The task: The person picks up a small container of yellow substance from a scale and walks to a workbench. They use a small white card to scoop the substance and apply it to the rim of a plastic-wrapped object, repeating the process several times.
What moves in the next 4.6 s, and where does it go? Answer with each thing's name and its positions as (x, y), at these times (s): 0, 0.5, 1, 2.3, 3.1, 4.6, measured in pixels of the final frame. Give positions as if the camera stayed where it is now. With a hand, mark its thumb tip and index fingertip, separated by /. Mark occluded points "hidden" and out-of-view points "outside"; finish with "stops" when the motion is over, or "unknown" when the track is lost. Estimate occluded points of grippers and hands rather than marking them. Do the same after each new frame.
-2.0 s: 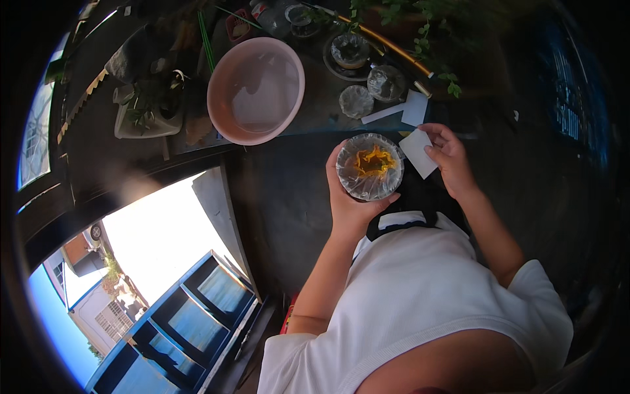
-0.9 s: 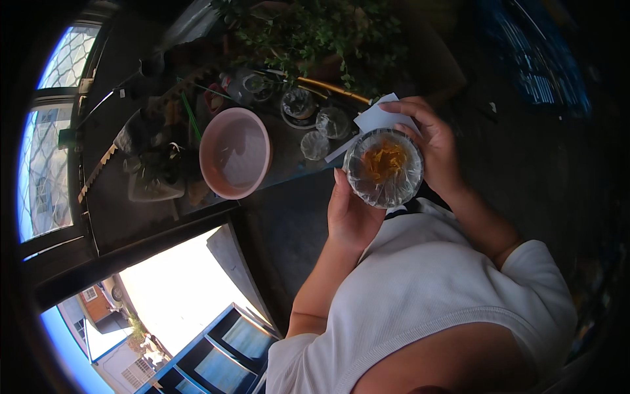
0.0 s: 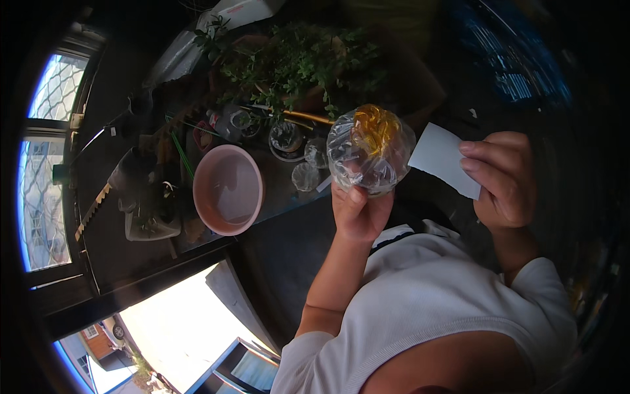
plastic-wrapped clear container: (370, 150) (400, 148) (502, 126) (493, 87) (517, 65) (516, 71)
small white card: (445, 160) (457, 177) (540, 144) (523, 92) (540, 71) (524, 54)
left hand: (352, 195)/(353, 141) (424, 196)/(398, 154) (521, 161)/(493, 122) (523, 124)/(481, 85) (547, 91)/(503, 63) (543, 96)/(499, 64)
right hand: (463, 168)/(468, 161) (475, 207)/(477, 188) (549, 164)/(554, 150) (537, 110)/(539, 99) (549, 84)/(552, 76) (534, 71)/(538, 63)

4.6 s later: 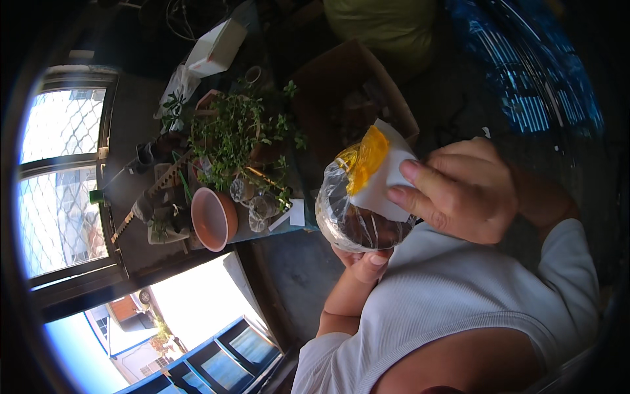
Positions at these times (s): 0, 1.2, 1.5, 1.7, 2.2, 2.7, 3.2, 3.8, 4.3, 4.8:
plastic-wrapped clear container: (354, 203) (314, 158) (299, 126) (302, 117) (318, 113) (321, 114) (324, 118) (328, 111) (332, 109) (329, 117)
small white card: (382, 171) (304, 74) (305, 57) (323, 53) (353, 49) (360, 60) (363, 73) (353, 126) (351, 127) (357, 127)
left hand: (375, 258)/(342, 184) (302, 192)/(300, 146) (286, 145)/(286, 116) (289, 130)/(290, 110) (299, 123)/(306, 109) (304, 123)/(308, 113) (305, 125)/(311, 116) (315, 124)/(327, 114) (320, 128)/(328, 114) (313, 136)/(324, 120)
right hand: (408, 197)/(409, 191) (336, 65)/(326, 64) (336, 47)/(329, 44) (345, 45)/(341, 44) (364, 51)/(362, 50) (371, 63)/(372, 62) (374, 74)/(375, 71) (370, 105)/(375, 96) (367, 103)/(374, 101) (376, 104)/(381, 99)

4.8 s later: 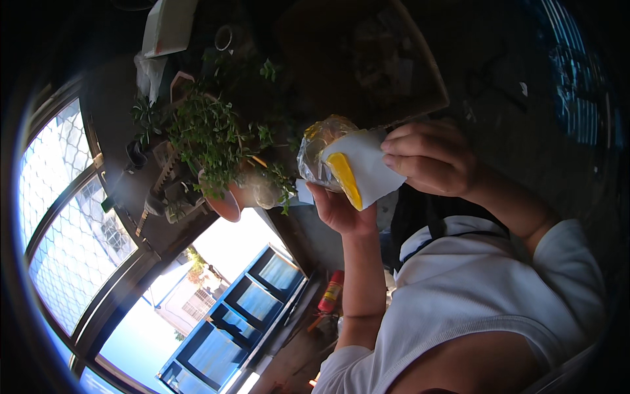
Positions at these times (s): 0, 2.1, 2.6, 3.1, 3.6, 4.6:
plastic-wrapped clear container: (323, 146) (324, 169) (355, 170) (345, 158) (329, 151) (272, 188)
small white card: (362, 167) (369, 171) (358, 109) (367, 54) hidden hidden
left hand: (303, 188)/(316, 149) (313, 189)/(323, 154) (323, 188)/(338, 146) (312, 180)/(323, 150) (293, 177)/(307, 135) (252, 214)/(248, 175)
right hand: (390, 163)/(399, 161) (400, 163)/(410, 159) (384, 103)/(392, 96) (404, 33)/(385, 21) (438, 102)/(432, 92) (416, 149)/(409, 138)

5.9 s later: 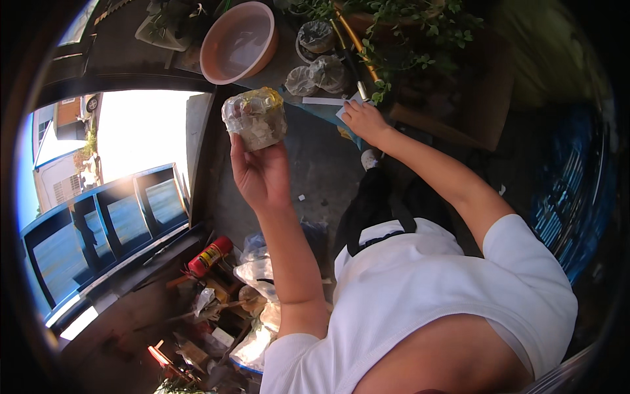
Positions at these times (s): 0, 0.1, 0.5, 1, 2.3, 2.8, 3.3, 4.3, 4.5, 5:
plastic-wrapped clear container: (255, 118) (250, 122) (253, 117) (261, 95) (569, 121) (595, 158) (598, 157) (575, 130) (580, 138) (591, 154)
small white card: (349, 108) (352, 107) (372, 110) (361, 115) (582, 162) (595, 189) (606, 196) (605, 184) (607, 186) (613, 195)
left hand: (231, 140)/(233, 114) (228, 143)/(230, 118) (233, 133)/(236, 111) (230, 115)/(240, 88) (573, 144)/(560, 76) (594, 187)/(595, 133) (599, 190)/(593, 132) (577, 137)/(583, 107) (584, 155)/(591, 118) (591, 192)/(599, 137)
right hand: (352, 121)/(348, 116) (352, 120)/(349, 116) (355, 121)/(354, 118) (362, 120)/(362, 111) (565, 170)/(577, 167) (577, 198)/(588, 193) (590, 198)/(599, 197) (587, 188)/(597, 189) (588, 189)/(598, 192) (595, 196)/(604, 198)

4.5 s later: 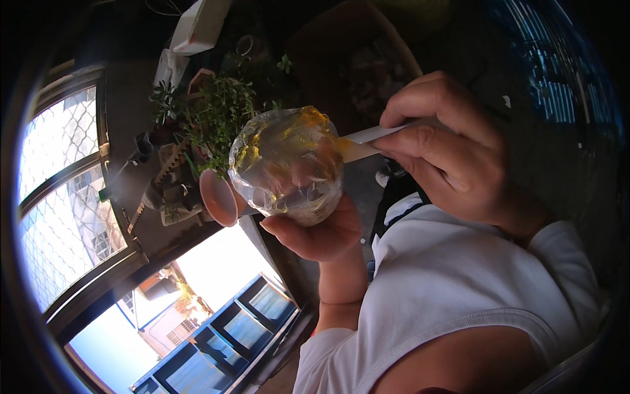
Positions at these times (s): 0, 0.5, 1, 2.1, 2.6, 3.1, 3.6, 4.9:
plastic-wrapped clear container: (287, 165) (296, 170) (295, 159) (323, 174) (351, 180) (378, 180) (354, 169) (341, 177)
small white card: (366, 144) (366, 153) (377, 158) (410, 127) (423, 140) (437, 149) (460, 138) (433, 154)
left hand: (250, 230)/(251, 164) (277, 243)/(263, 169) (266, 219)/(259, 163) (274, 233)/(282, 161) (303, 231)/(285, 174) (339, 273)/(344, 166) (304, 215)/(324, 153) (358, 220)/(318, 161)
right hand: (392, 151)/(398, 142) (392, 158)/(396, 149) (407, 158)/(407, 156) (434, 140)/(445, 130) (447, 151)/(456, 139) (459, 161)/(468, 145) (472, 153)/(496, 145) (451, 167)/(476, 161)

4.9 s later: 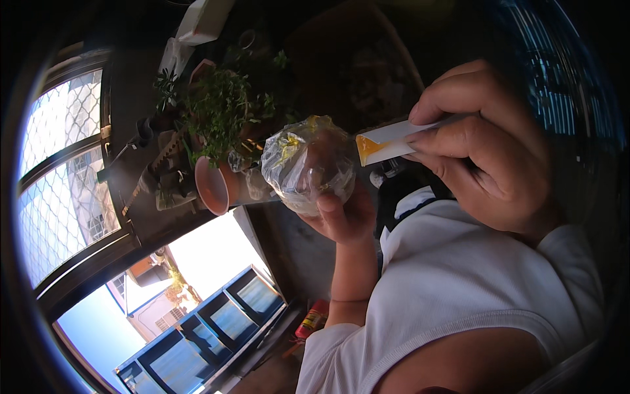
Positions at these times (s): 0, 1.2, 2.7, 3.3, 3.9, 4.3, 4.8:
plastic-wrapped clear container: (309, 164) (300, 200) (327, 207) (335, 202) (349, 188) (349, 185) (344, 185)
small white card: (390, 141) (374, 185) (393, 164) (386, 181) (398, 204) (396, 172) (378, 186)
left hand: (320, 206)/(290, 149) (351, 206)/(310, 182) (265, 244)/(273, 176) (271, 237)/(291, 171) (305, 237)/(327, 156) (307, 229)/(321, 153) (333, 231)/(323, 165)
right hand: (414, 156)/(433, 147) (407, 192)/(414, 194) (425, 168)/(436, 169) (422, 191)/(421, 184) (435, 208)/(440, 203) (432, 180)/(443, 176) (409, 192)/(417, 186)

